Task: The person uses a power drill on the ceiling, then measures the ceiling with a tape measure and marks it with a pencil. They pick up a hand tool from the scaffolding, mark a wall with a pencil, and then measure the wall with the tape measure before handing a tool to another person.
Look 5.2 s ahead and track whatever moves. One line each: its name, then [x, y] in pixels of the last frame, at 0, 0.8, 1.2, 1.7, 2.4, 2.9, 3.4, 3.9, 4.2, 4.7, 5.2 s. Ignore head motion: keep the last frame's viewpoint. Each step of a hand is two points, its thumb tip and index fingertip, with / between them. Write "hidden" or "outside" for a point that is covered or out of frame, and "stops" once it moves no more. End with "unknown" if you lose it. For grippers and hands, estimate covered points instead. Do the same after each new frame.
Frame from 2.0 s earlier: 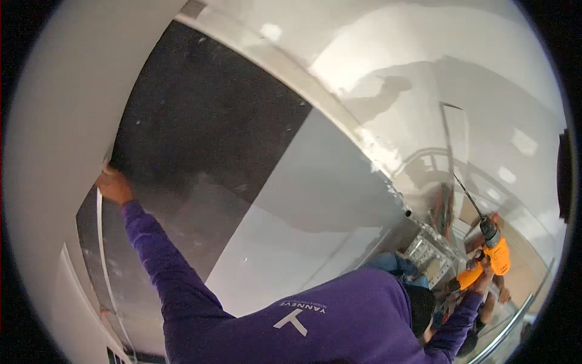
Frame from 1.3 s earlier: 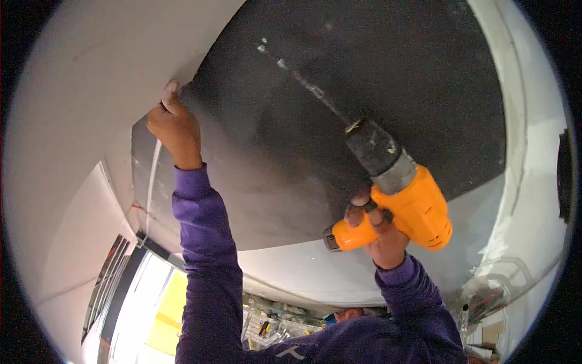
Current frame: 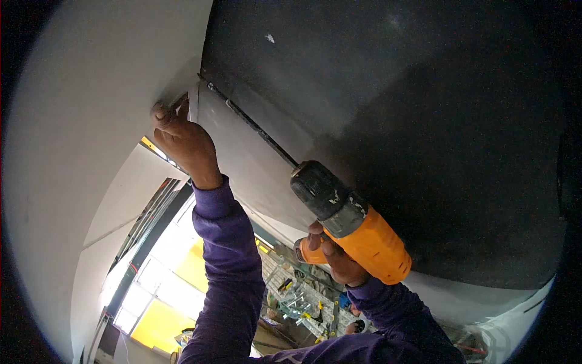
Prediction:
yellow-orange cordless drill: [358, 229] [358, 226] [357, 227] [349, 225] [321, 231] [330, 246] outside outside hidden hidden hidden
left hand: [143, 119]/[177, 95] [150, 117]/[175, 95] [145, 116]/[183, 95] [146, 111]/[179, 99] [162, 111]/[182, 100] [188, 70]/[170, 69] [198, 84]/[188, 90] [185, 209]/[162, 172] unknown
right hand: [316, 246]/[310, 228] [313, 244]/[312, 224] [312, 249]/[307, 229] [307, 237]/[309, 233] [288, 238]/[293, 226] [319, 277]/[328, 261] outside outside unknown

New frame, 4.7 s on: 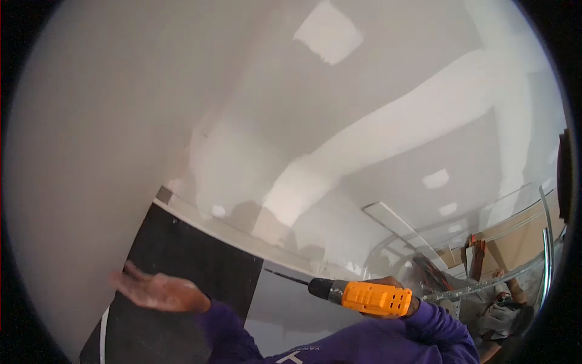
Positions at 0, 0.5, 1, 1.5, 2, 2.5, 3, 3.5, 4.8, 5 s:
yellow-orange cordless drill: [364, 297] [365, 295] [384, 297] [426, 310] outside outside outside outside stops
left hand: [153, 276]/[118, 280] [110, 263]/[81, 293] [327, 273]/[323, 271] [359, 292]/[358, 294] [397, 293]/[394, 293] [431, 307]/[428, 303] [405, 343]/[413, 328] [405, 351]/[414, 336] [415, 350]/[426, 334] [415, 351]/[425, 336]
right hand: [363, 315]/[353, 288] [360, 311]/[354, 290] [375, 306]/[373, 289] [433, 322]/[440, 305] outside outside outside outside outside outside

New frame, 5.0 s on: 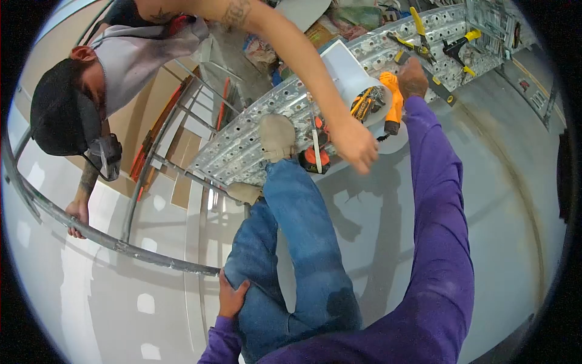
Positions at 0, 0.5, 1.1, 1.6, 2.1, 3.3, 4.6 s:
yellow-orange cordless drill: [394, 98] [394, 98] [394, 98] [394, 98] [394, 98] [407, 107] [399, 102]
left hand: [248, 283]/[223, 268] [262, 295]/[237, 281] outside outside [233, 341]/[228, 329] [259, 309]/[239, 291] [255, 309]/[235, 291]
right hand: [404, 65]/[407, 63] [398, 180]/[399, 177] outside outside outside [387, 135]/[385, 136] [353, 108]/[364, 119]

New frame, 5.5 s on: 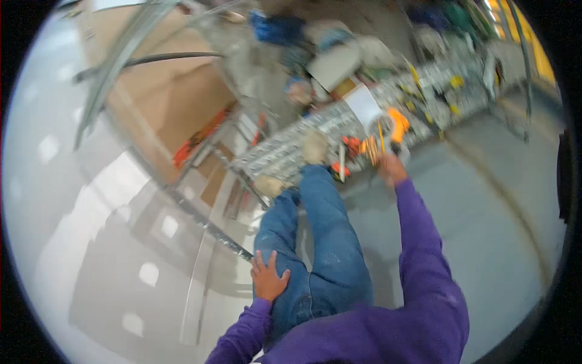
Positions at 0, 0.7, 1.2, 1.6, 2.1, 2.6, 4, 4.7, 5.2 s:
orange and black tape measure: [372, 149] outside outside outside hidden hidden hidden hidden hidden
yellow pencil with red eraser: [381, 138] outside outside outside hidden hidden hidden hidden hidden
left hand: [287, 272]/[273, 253] outside outside outside outside outside unknown
right hand: [379, 154]/[376, 157] outside outside outside unknown

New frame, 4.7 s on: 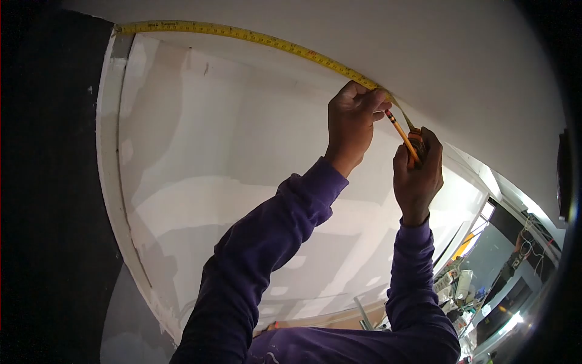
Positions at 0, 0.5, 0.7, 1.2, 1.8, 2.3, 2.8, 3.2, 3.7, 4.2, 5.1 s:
orange and black tape measure: [416, 146] [395, 130] [393, 133] [391, 135] [397, 130] [396, 129] [394, 129] [392, 129] [390, 130] [395, 134] [388, 136]
yellow pencil with red eraser: [403, 136] [374, 114] [397, 131] [443, 232] [303, 128] [304, 120] [304, 117] [303, 117] [303, 117] [326, 140] [408, 177]
left hand: [383, 90]/[379, 92] [383, 91]/[375, 97] [382, 89]/[377, 95] [380, 90]/[380, 93] [330, 98]/[355, 87] [341, 96]/[364, 87] [341, 99]/[363, 92] [344, 99]/[364, 94] [344, 106]/[360, 102] [349, 99]/[363, 98] [378, 92]/[380, 92]
right hand: [405, 146]/[427, 129] [379, 126]/[407, 113] [386, 138]/[406, 118] [439, 190]/[413, 155] [291, 86]/[283, 68] [286, 76]/[281, 64] [285, 74]/[280, 63] [286, 72]/[280, 63] [287, 74]/[284, 63] [303, 89]/[297, 72] [396, 159]/[417, 134]

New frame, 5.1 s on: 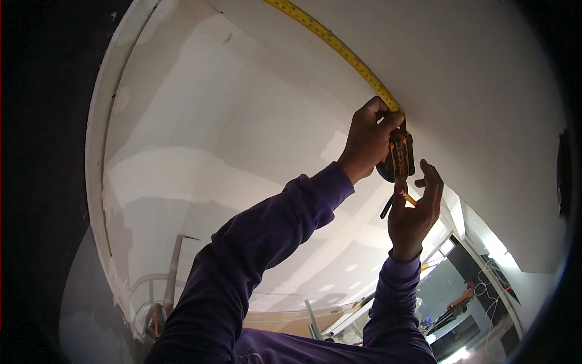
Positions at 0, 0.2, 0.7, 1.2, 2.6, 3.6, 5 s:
orange and black tape measure: [397, 157] [396, 160] [321, 242] [237, 319] [206, 349] outside outside
yellow pencil with red eraser: [408, 197] [406, 196] [317, 248] hidden hidden hidden hidden
left hand: [400, 116]/[401, 116] [399, 119]/[400, 120] [323, 212]/[320, 211] [230, 301]/[228, 301] [196, 355]/[187, 351] outside outside
right hand: [400, 179]/[425, 163] [393, 177]/[414, 158] [295, 257]/[334, 217] [232, 330]/[231, 305] [207, 353]/[182, 343] outside unknown

